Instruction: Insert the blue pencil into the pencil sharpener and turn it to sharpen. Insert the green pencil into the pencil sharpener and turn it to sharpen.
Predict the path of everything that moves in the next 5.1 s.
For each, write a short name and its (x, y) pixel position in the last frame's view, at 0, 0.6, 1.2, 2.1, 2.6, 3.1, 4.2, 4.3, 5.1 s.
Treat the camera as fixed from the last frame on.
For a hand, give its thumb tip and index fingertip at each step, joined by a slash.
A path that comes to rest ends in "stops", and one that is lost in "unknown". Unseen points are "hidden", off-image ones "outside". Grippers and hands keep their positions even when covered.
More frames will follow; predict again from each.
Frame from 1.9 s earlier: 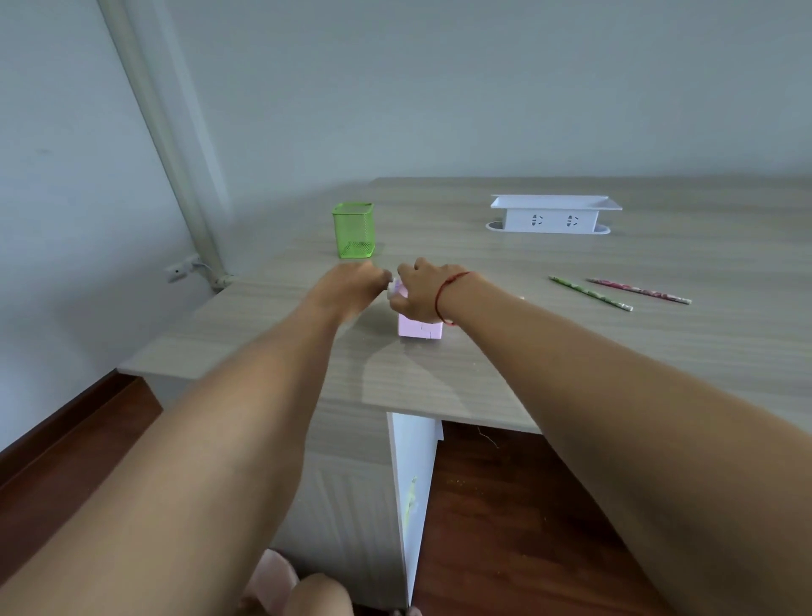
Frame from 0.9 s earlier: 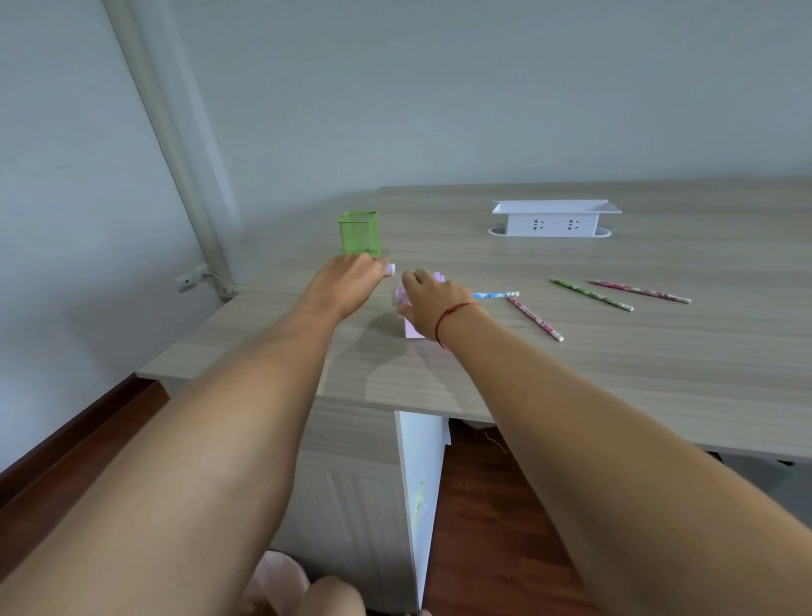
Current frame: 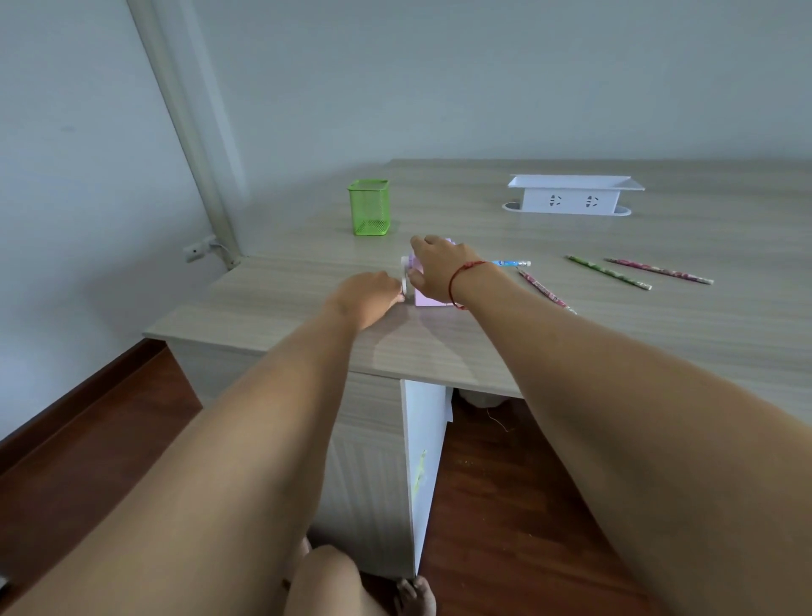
blue patterned pencil: (505, 263) (505, 263) (505, 263) (472, 268) (456, 270) (551, 275) (589, 295) stops
green patterned pencil: (609, 273) (609, 273) (609, 273) (609, 273) (609, 273) (609, 273) (609, 273) (607, 267) (512, 270)
pink hand-crank pencil sharpener: (429, 282) (430, 278) (428, 279) (425, 283) (427, 283) (444, 283) (486, 278) (486, 277) (435, 288)
left hand: (400, 292)/(387, 292) (399, 233)/(389, 241) (392, 282)/(386, 282) (417, 235)/(418, 254) (430, 243)/(419, 261) (441, 245)/(435, 263) (486, 240)/(475, 255) (484, 241)/(474, 256) (430, 245)/(429, 262)
right hand: (411, 264)/(420, 250) (412, 259)/(420, 241) (409, 269)/(415, 243) (457, 259)/(445, 258) (475, 262)/(465, 262) (578, 272)/(567, 272) (627, 278)/(623, 264) (626, 278)/(615, 268) (542, 265)/(514, 262)

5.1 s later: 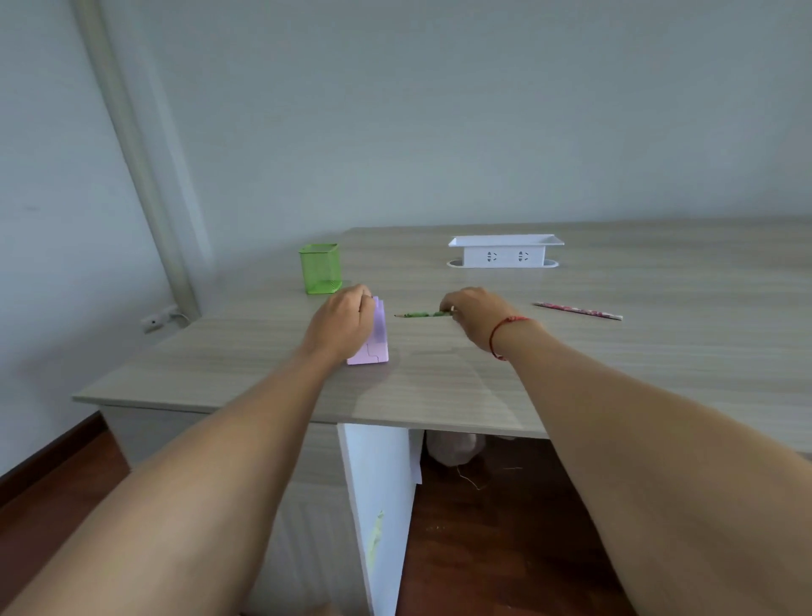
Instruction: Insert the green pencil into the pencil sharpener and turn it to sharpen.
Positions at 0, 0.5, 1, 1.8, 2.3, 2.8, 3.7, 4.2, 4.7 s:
green patterned pencil: (436, 314) (429, 319) (414, 318) (396, 318) (428, 312) stops
pink hand-crank pencil sharpener: (370, 335) (370, 335) (372, 334) (361, 332) (362, 340) (357, 340) (354, 337) (357, 336) (360, 331)
left hand: (362, 295)/(363, 311) (362, 297)/(364, 315) (359, 294)/(364, 310) (318, 299)/(321, 281) (326, 347)/(319, 352) (321, 323)/(323, 327) (314, 318)/(313, 332) (324, 347)/(321, 355) (320, 284)/(321, 293)
right hand: (466, 309)/(443, 308) (459, 314)/(436, 312) (431, 313)/(420, 319) (413, 309)/(390, 298) (338, 327)/(351, 311) (335, 319)/(345, 311) (336, 316)/(350, 307) (336, 318)/(347, 310) (341, 311)/(350, 305)

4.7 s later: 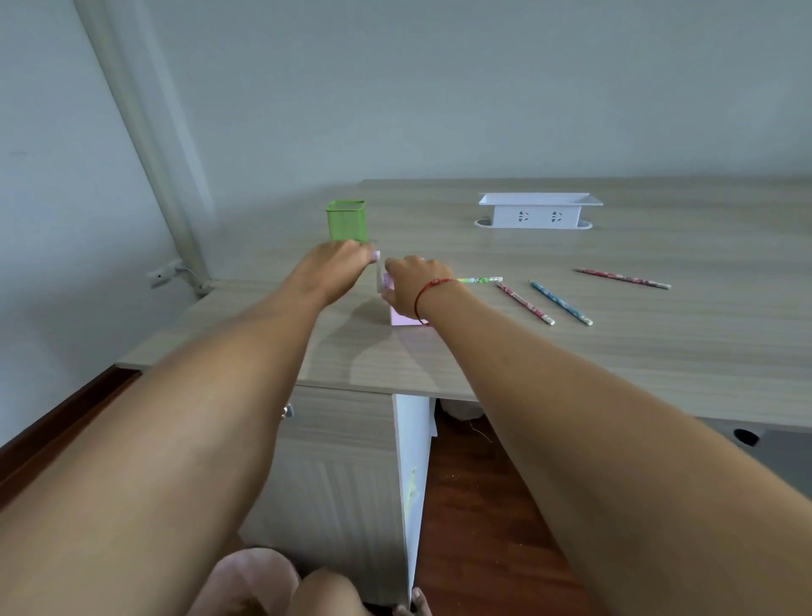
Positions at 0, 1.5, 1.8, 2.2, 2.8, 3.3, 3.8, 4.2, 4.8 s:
left hand: (365, 249)/(363, 259) (365, 291)/(365, 294) (371, 259)/(359, 271) (372, 265)/(363, 277) (372, 321)/(363, 328) (369, 290)/(358, 296) (369, 255)/(355, 269) (377, 278)/(364, 289) (370, 316)/(360, 321)

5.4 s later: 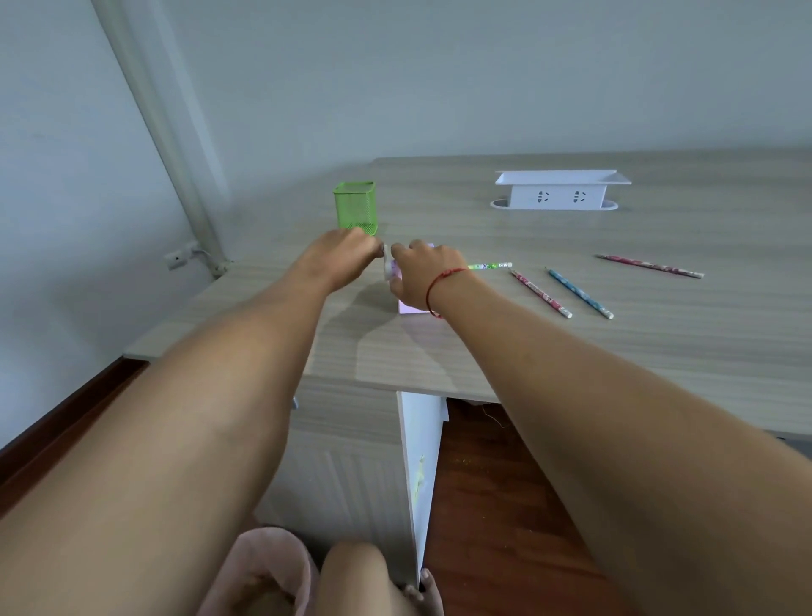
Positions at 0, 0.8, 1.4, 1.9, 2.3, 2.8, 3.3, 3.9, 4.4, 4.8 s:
left hand: (373, 252)/(375, 260) (373, 277)/(371, 279) (369, 298)/(368, 303) (373, 285)/(373, 283) (378, 238)/(367, 250) (382, 273)/(370, 278) (382, 301)/(371, 304) (368, 242)/(373, 245) (378, 241)/(364, 251) (367, 274)/(367, 275)

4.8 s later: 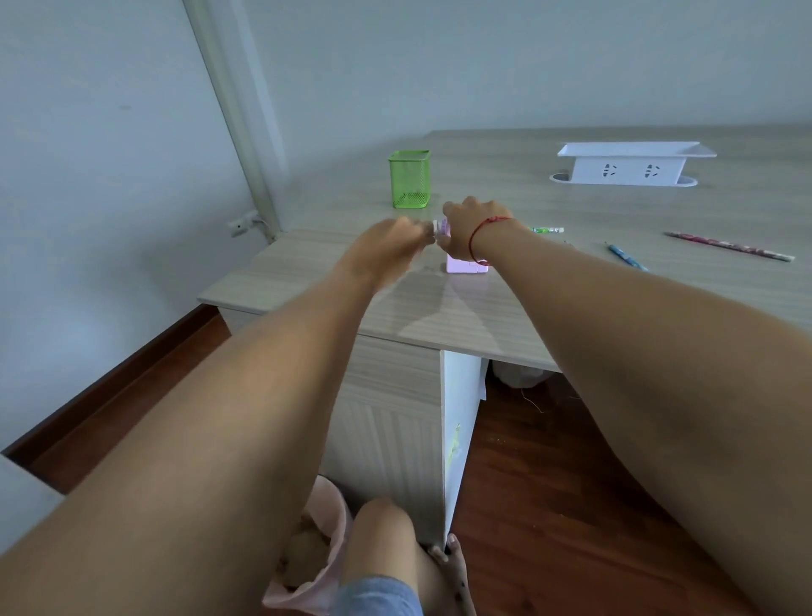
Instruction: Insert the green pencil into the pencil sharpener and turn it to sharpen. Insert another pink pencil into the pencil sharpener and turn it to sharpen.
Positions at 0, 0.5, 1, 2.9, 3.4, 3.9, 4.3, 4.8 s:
green patterned pencil: (543, 230) (543, 230) (543, 230) (625, 230) (626, 251) (638, 277) stops
pink hand-crank pencil sharpener: (464, 249) (461, 251) (465, 242) (488, 249) (499, 249) (503, 249) (520, 244) (525, 240)
left hand: (419, 237)/(418, 239) (428, 250)/(421, 248) (423, 256)/(421, 260) (488, 211)/(477, 220) (490, 215)/(486, 221) (498, 213)/(490, 219) (517, 209)/(509, 216) (513, 209)/(511, 216)
right hand: (441, 225)/(456, 214) (442, 234)/(450, 214) (507, 255)/(505, 224) (660, 221)/(639, 221) (644, 252)/(637, 242) (648, 249)/(642, 242) (737, 249)/(726, 238) (716, 256)/(721, 239)

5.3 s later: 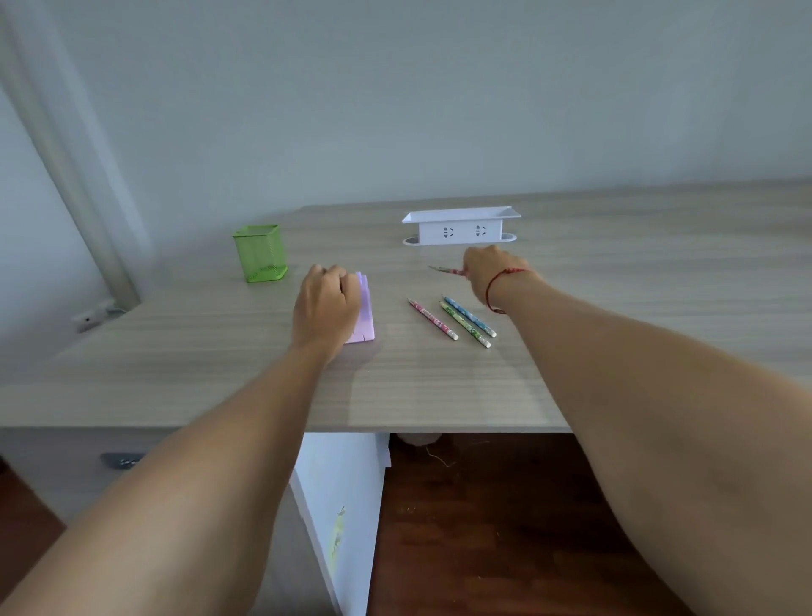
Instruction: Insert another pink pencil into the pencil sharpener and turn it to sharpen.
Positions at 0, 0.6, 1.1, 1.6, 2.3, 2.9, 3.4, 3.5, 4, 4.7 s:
pink patterned pencil: (459, 272) (359, 324) (340, 317) (341, 312) (355, 310) (393, 301) stops
pink hand-crank pencil sharpener: (358, 310) (325, 326) (325, 326) (329, 324) (327, 325) (321, 331) (319, 329) (320, 329) (318, 329) (312, 330)
left hand: (339, 275)/(341, 294) (311, 288)/(317, 312) (305, 285)/(314, 298) (305, 287)/(315, 300) (314, 281)/(316, 290) (276, 343)/(278, 349) (271, 323)/(276, 325) (265, 317)/(266, 322) (255, 286)/(255, 295) (259, 321)/(247, 331)
right hand: (484, 269)/(473, 266) (400, 300)/(391, 300) (375, 297)/(369, 298) (371, 298)/(371, 297) (382, 298)/(373, 292) (292, 324)/(297, 286) (290, 309)/(303, 301) (289, 309)/(304, 300) (294, 308)/(305, 300) (287, 311)/(306, 303)

